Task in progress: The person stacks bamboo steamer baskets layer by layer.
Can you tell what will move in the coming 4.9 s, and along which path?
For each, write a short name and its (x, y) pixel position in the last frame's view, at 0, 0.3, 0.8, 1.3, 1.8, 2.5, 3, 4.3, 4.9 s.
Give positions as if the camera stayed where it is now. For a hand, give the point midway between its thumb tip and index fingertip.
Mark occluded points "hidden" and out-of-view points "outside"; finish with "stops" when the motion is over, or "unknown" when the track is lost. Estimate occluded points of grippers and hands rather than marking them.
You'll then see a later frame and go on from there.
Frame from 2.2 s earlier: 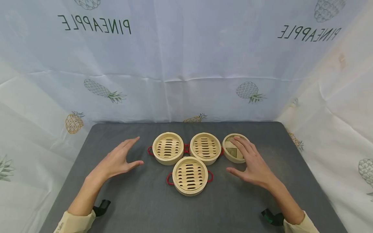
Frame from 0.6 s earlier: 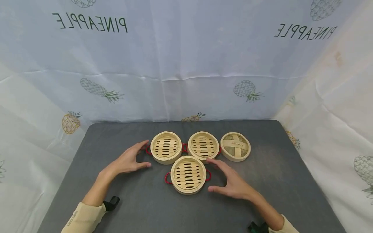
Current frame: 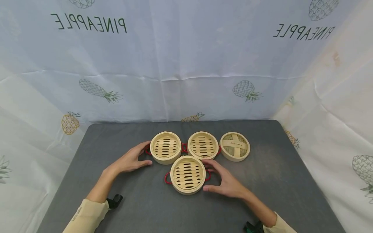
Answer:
bamboo steamer basket with red handles: (188, 175) (188, 175) (188, 175) (187, 176) (186, 177) (185, 178) (186, 179) (182, 167) (179, 159)
right hand: (203, 175) (202, 175) (197, 178) (192, 180) (190, 180) (188, 180) (188, 181) (185, 168) (183, 161)

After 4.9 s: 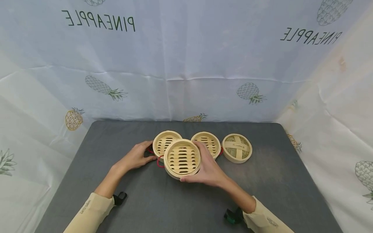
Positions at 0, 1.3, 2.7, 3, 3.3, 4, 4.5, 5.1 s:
bamboo steamer basket with red handles: (182, 159) (175, 150) (171, 143) (170, 143) (170, 142) stops
right hand: (186, 160) (179, 151) (173, 144) (173, 143) (172, 142) stops

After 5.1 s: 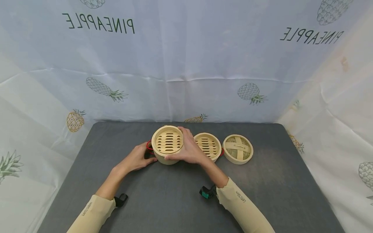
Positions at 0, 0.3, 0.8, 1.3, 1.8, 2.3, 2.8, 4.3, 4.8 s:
right hand: (171, 142) (170, 142) (170, 141) (170, 141) (170, 141) (174, 142) (182, 142) (205, 148) (205, 148)

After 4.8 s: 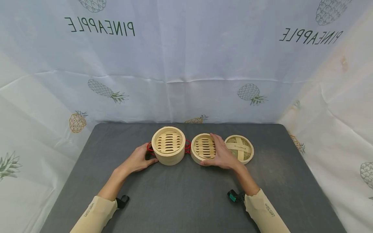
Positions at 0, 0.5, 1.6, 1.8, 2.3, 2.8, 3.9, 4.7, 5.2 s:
bamboo steamer basket with red handles: (206, 149) (206, 149) (205, 152) (205, 152) (205, 153) (205, 153) (206, 149) (201, 141) (196, 139)
right hand: (205, 148) (205, 148) (205, 151) (205, 151) (206, 153) (206, 154) (207, 149) (202, 142) (198, 140)

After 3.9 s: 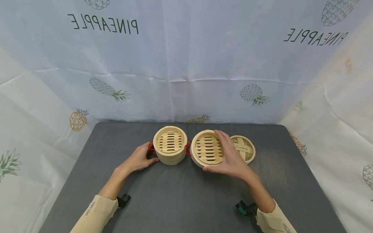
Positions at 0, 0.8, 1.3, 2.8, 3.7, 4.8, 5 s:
bamboo steamer basket with red handles: (208, 149) (204, 141) (199, 139) (188, 136) (185, 137) (181, 135) (179, 135)
right hand: (209, 150) (205, 142) (201, 140) (189, 137) (186, 137) (182, 136) (180, 136)

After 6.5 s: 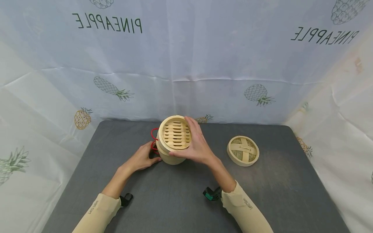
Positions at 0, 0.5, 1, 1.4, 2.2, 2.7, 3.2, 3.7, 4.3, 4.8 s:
right hand: (177, 135) (174, 135) (172, 136) stops

